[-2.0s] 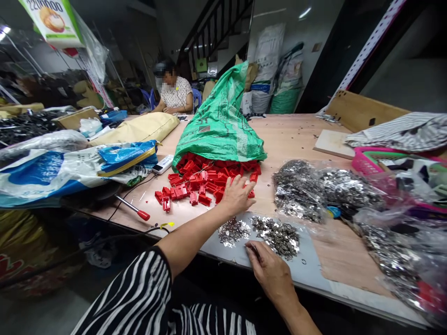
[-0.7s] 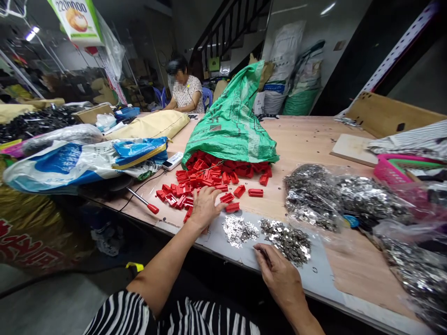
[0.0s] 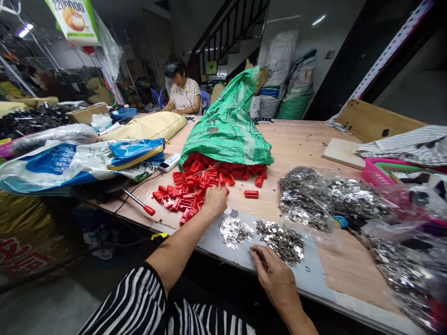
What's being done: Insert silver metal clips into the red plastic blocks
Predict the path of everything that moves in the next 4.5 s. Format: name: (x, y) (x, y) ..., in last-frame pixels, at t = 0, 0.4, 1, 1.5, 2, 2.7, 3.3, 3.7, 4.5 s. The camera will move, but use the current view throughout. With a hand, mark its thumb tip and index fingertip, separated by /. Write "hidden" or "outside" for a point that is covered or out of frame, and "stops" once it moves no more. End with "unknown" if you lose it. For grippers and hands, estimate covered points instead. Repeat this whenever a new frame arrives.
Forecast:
red plastic block: (251, 195) (251, 195) (254, 194) (244, 200) (216, 258) (211, 274) (209, 270) (216, 272) (220, 267)
left hand: (223, 198)/(225, 194) (215, 209)/(212, 204) (251, 199)/(254, 194) (249, 202)/(246, 194) (218, 252)/(219, 240) (218, 269)/(218, 253) (216, 265)/(216, 251) (224, 273)/(219, 256) (230, 271)/(221, 256)
right hand: (254, 253)/(250, 249) (254, 253)/(251, 250) (256, 258)/(252, 255) (258, 256)/(254, 255) (254, 253)/(251, 251) (261, 233)/(264, 234) (263, 234)/(263, 236) (266, 257)/(263, 251) (262, 232)/(262, 232)

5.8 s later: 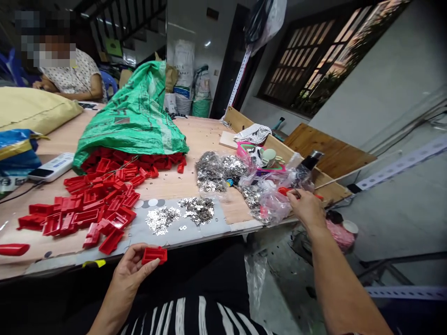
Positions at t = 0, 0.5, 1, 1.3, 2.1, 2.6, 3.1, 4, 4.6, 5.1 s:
red plastic block: (155, 255) (155, 253) (156, 250) (159, 251) (170, 258) (169, 259) (161, 243) (162, 249) (168, 253) (169, 257)
silver metal clip: hidden hidden (182, 225) (180, 225) (173, 244) (173, 243) (175, 242) (170, 245) hidden hidden
left hand: (158, 259)/(149, 247) (160, 256)/(150, 247) (161, 253)/(151, 246) (162, 249)/(162, 236) (170, 244)/(171, 249) (170, 244)/(171, 251) (168, 247)/(162, 227) (169, 251)/(165, 240) (174, 256)/(171, 245) (176, 263)/(172, 250)
right hand: (289, 193)/(288, 195) (216, 212)/(216, 211) (187, 223)/(185, 224) (186, 223)/(183, 224) (178, 244)/(177, 247) (178, 244)/(178, 246) (182, 243)/(180, 246) (178, 243)/(173, 249) (172, 245)/(181, 243) (176, 250)/(177, 246)

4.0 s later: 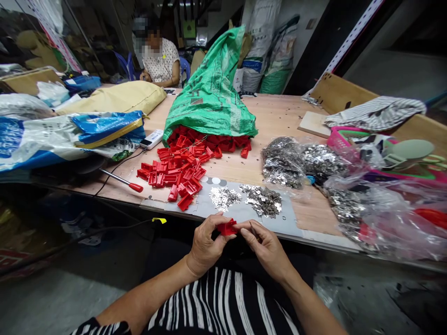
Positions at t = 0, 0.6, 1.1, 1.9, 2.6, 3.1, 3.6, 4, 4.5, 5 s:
red plastic block: (227, 228) (231, 234) (232, 238) (211, 216) (216, 213) (225, 221) (222, 217) (219, 214) stops
small yellow-handled metal pick: (254, 232) (250, 228) (251, 232) (247, 221) (244, 212) (248, 220) (246, 220) (239, 222) (237, 222) (227, 220)
silver metal clip: hidden hidden hidden (228, 204) (230, 215) (230, 224) hidden hidden hidden hidden
left hand: (233, 233)/(231, 221) (237, 239)/(236, 228) (239, 246)/(236, 233) (216, 220)/(208, 211) (217, 217)/(215, 203) (227, 228)/(230, 211) (225, 222)/(220, 207) (223, 220)/(225, 206) (225, 221)/(228, 205) (224, 221)/(227, 208)
right hand: (242, 228)/(236, 232) (236, 228)/(243, 230) (241, 235)/(238, 231) (232, 205)/(229, 205) (231, 212)/(235, 211) (230, 221)/(237, 218) (238, 220)/(235, 219) (234, 222)/(229, 219) (234, 221)/(228, 221) (231, 221)/(226, 222)

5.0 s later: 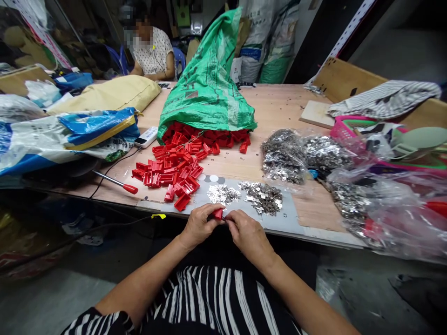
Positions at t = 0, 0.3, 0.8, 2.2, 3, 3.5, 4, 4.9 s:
red plastic block: (217, 214) (217, 214) (221, 222) (221, 223) (207, 238) hidden hidden hidden
left hand: (223, 220)/(226, 208) (225, 222)/(224, 208) (216, 215)/(213, 218) (217, 219)/(213, 224) (207, 235)/(206, 233) (206, 228)/(205, 222) (205, 229)/(205, 223) (208, 234)/(208, 228)
right hand: (230, 221)/(225, 222) (236, 221)/(229, 218) (232, 229)/(224, 211) (227, 224)/(226, 234) (250, 210)/(248, 208) (250, 198)/(250, 198) (252, 199)/(250, 196) (255, 208)/(251, 207)

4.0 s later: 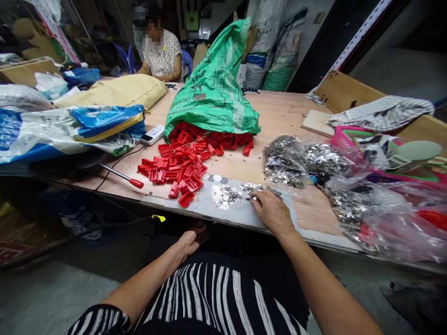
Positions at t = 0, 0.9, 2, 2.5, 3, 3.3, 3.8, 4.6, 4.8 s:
red plastic block: (186, 199) (186, 199) (187, 198) (207, 210) (217, 216) (221, 220) (220, 221) (221, 234) (222, 236)
small yellow-handled metal pick: hidden hidden (260, 215) (261, 218) (258, 219) (255, 223) (250, 230) (237, 229) (235, 230)
silver metal clip: hidden (249, 209) (241, 213) (242, 215) (239, 220) (234, 223) (229, 224) stops
left hand: (205, 227)/(205, 222) (208, 233)/(208, 227) (190, 204)/(189, 192) (210, 218)/(205, 205) (221, 224)/(217, 209) (225, 229)/(222, 214) (219, 217)/(222, 207) (220, 219)/(223, 225) (223, 221)/(225, 227)
right hand: (254, 199)/(251, 197) (256, 209)/(252, 208) (244, 215)/(244, 212) (245, 218)/(245, 216) (243, 219)/(242, 221) (238, 222)/(238, 225) (233, 227)/(233, 230) (235, 230)/(228, 233) (233, 232)/(225, 234)

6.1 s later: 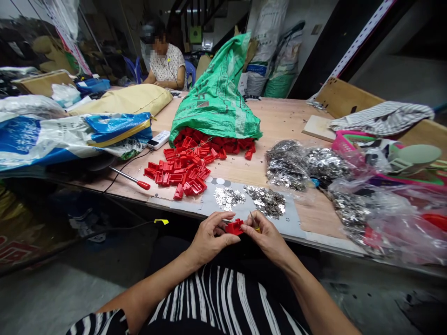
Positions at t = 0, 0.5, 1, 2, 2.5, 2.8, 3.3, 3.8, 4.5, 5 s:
red plastic block: (235, 227) (232, 228) (234, 239) (219, 218) (215, 215) (218, 216) (224, 216) stops
small yellow-handled metal pick: (254, 224) (253, 226) (254, 235) (251, 212) (250, 203) (249, 210) (247, 221) (248, 226) (248, 231) (248, 223)
silver metal clip: hidden hidden hidden hidden (242, 201) (238, 211) (231, 221) (234, 224) (231, 227) hidden
left hand: (239, 234)/(236, 216) (234, 234)/(237, 222) (239, 247)/(242, 234) (220, 223)/(216, 211) (216, 219)/(214, 204) (219, 218)/(217, 202) (224, 216)/(224, 200) (228, 222)/(228, 206) stops
right hand: (241, 222)/(248, 226) (240, 226)/(247, 227) (241, 236)/(242, 232) (243, 203)/(240, 202) (244, 202)/(244, 204) (240, 210)/(238, 212) (234, 219)/(232, 224) (237, 226)/(231, 223) (235, 227)/(231, 231) (239, 224)/(237, 213)

